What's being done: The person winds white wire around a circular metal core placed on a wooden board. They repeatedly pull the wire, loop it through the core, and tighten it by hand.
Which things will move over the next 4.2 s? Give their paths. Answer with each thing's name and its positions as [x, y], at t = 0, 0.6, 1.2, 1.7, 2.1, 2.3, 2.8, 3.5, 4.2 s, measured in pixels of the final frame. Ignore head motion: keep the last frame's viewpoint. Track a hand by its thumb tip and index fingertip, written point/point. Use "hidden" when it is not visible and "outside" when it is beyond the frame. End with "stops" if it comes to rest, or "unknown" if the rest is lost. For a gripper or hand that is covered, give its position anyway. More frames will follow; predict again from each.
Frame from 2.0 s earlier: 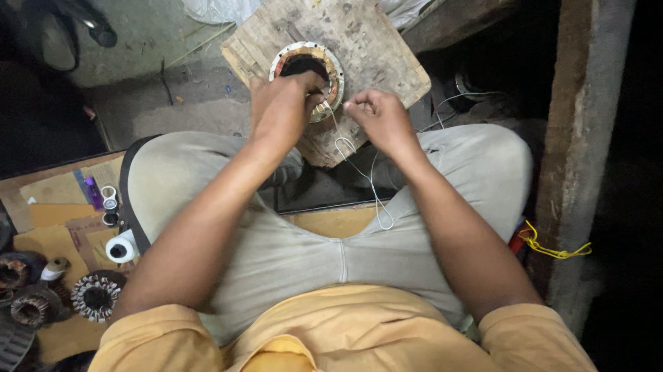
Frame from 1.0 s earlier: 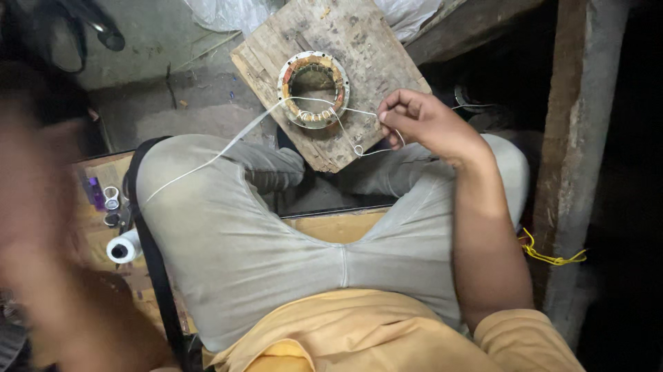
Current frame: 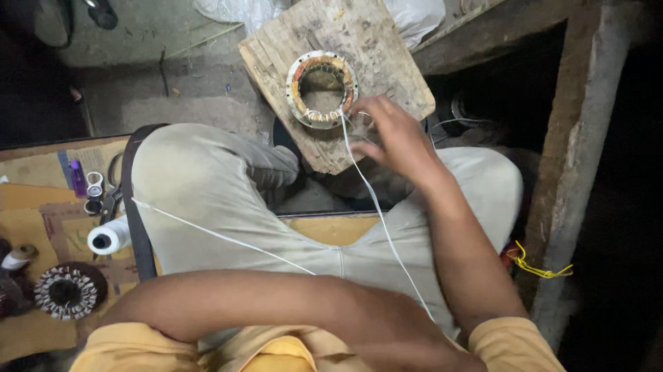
round metal stator core with copper windings: [322, 89] [322, 89] [322, 89] [322, 89] [322, 89] [319, 80] [323, 75] stops
length of white wire: [373, 196] [378, 143] [375, 153] [351, 123] [337, 142] [340, 142] [333, 140] [310, 180] [240, 217]
left hand: outside [334, 118]/[326, 136] [377, 174]/[371, 176] [368, 171]/[363, 175] [324, 115]/[316, 105] [320, 114]/[326, 111] [311, 108]/[320, 102] [351, 212]/[348, 197] [388, 329]/[381, 316]
right hand: [354, 148]/[349, 111] [506, 160]/[484, 184] [431, 139]/[410, 126] [353, 113]/[357, 120] [367, 86]/[363, 105] [368, 79]/[364, 102] [337, 131]/[342, 142] [375, 201]/[369, 178] [249, 226]/[258, 211]

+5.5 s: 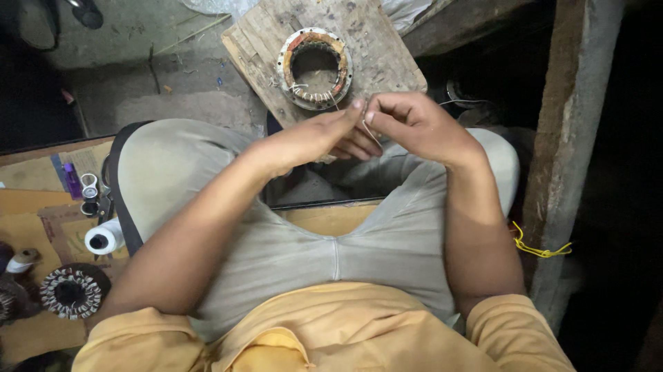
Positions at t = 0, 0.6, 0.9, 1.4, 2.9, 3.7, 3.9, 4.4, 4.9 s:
round metal stator core with copper windings: [315, 68] [315, 68] [315, 68] [315, 68] [319, 64] [311, 42] [310, 46] [312, 51] [310, 60]
length of white wire: [368, 129] [373, 95] [371, 95] [345, 146] [325, 142] [320, 124] [316, 125] [313, 126] [309, 130]
left hand: [356, 108]/[370, 141] [317, 89]/[297, 113] [315, 90]/[314, 96] [384, 231]/[384, 224] [316, 91]/[320, 63] [288, 64]/[311, 49] [291, 64]/[312, 50] [296, 78]/[316, 65] [294, 90]/[316, 78]
right hand: [368, 119]/[369, 131] [430, 65]/[419, 88] [428, 72]/[422, 92] [401, 128]/[394, 126] [364, 73]/[358, 88] [345, 92]/[356, 108] [342, 90]/[356, 105] [339, 93]/[353, 106] [344, 90]/[349, 94]

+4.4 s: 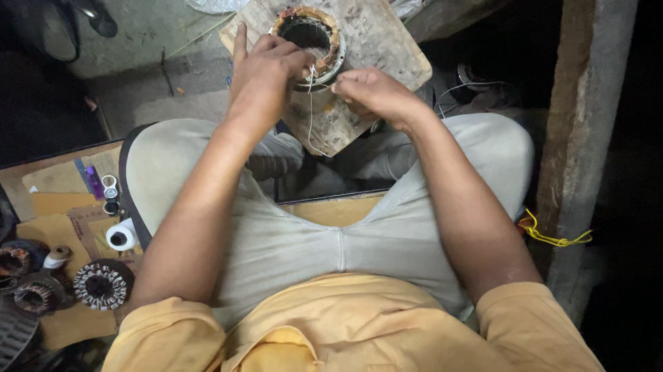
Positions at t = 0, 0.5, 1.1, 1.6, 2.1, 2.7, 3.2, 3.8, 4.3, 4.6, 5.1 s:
round metal stator core with copper windings: [308, 48] [307, 57] [305, 62] [304, 60] [300, 63] [303, 68] stops
length of white wire: [311, 124] [309, 128] [308, 136] [307, 134] [303, 140] [296, 142] [266, 131] [311, 125] [311, 120] [317, 114] [343, 169]
left hand: [293, 76]/[312, 61] [292, 88]/[313, 75] [307, 80]/[319, 74] [301, 82]/[317, 78] [308, 85]/[316, 78] [278, 51]/[285, 45] [60, 178]/[39, 170] [314, 130]/[306, 115] [308, 121]/[299, 115] [325, 139]/[319, 133] [322, 202]/[310, 195]
right hand: [336, 89]/[351, 102] [342, 86]/[348, 89] [331, 108]/[337, 111] [336, 104]/[329, 113] [325, 111]/[314, 114] [321, 106]/[317, 124] [331, 120]/[333, 126] [336, 123]/[337, 122] [331, 131]/[337, 123] [333, 129]/[336, 120] [339, 131]/[347, 120]

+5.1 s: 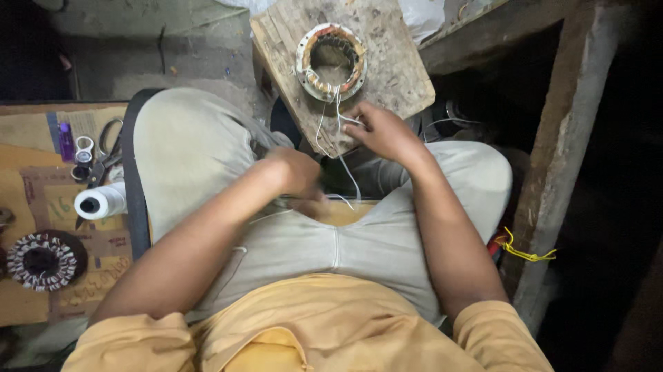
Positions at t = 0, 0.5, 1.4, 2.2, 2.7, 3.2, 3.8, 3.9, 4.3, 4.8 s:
length of white wire: [344, 163] [343, 113] [341, 103] [352, 102] [364, 133] [375, 169] [299, 133] [282, 108] [281, 58] [333, 67]
left hand: [320, 193]/[306, 185] [336, 108]/[333, 107] [348, 116]/[335, 113] [346, 116]/[340, 121] [373, 197]/[377, 188] [387, 271]/[392, 264] [282, 93]/[284, 99] [233, 41]/[243, 50] [283, 53]/[294, 55] [310, 51]/[313, 60]
right hand: [346, 126]/[354, 118] [349, 131]/[353, 134] [346, 130]/[343, 131] [362, 112]/[349, 117] [362, 103]/[362, 99] [354, 102]/[357, 88] [333, 160]/[320, 140] [338, 167]/[326, 145] [328, 90]/[331, 65] [358, 59]/[355, 57]

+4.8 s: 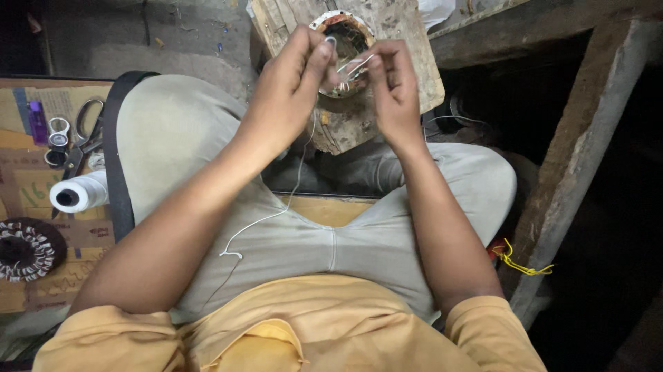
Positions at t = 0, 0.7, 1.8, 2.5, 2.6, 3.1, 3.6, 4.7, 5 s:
length of white wire: [347, 67] [313, 139] [301, 167] [375, 120] [378, 124] [355, 119] stops
left hand: [326, 50]/[327, 59] [328, 197]/[327, 188] [321, 90]/[307, 97] [358, 110]/[350, 133] [358, 125]/[351, 135] [345, 120]/[341, 114] [345, 86]/[340, 90] [346, 63]/[357, 70] [343, 57]/[345, 65]
right hand: [373, 58]/[370, 56] [353, 149]/[357, 136] [270, 231]/[275, 214] [402, 97]/[406, 104] [406, 97]/[409, 104] [373, 134]/[380, 98] [375, 95]/[378, 93] [360, 89]/[354, 99] [359, 95]/[352, 105]

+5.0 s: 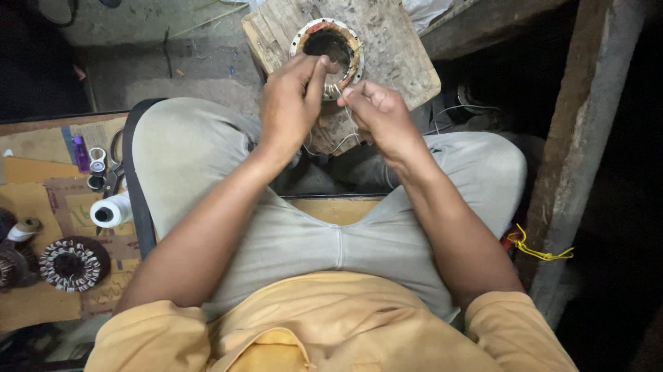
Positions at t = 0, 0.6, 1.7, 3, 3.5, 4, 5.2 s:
length of white wire: [347, 119] [352, 129] [352, 128] [350, 119] [341, 120] [363, 123] [342, 147]
left hand: [325, 59]/[331, 66] [328, 70]/[326, 68] [319, 78]/[329, 72] [330, 65]/[341, 66] outside unknown
right hand: [348, 94]/[343, 104] [374, 99]/[374, 109] [372, 98]/[366, 103] [350, 92]/[352, 99] [338, 88]/[343, 60] [517, 202]/[447, 199] [338, 171]/[332, 165]

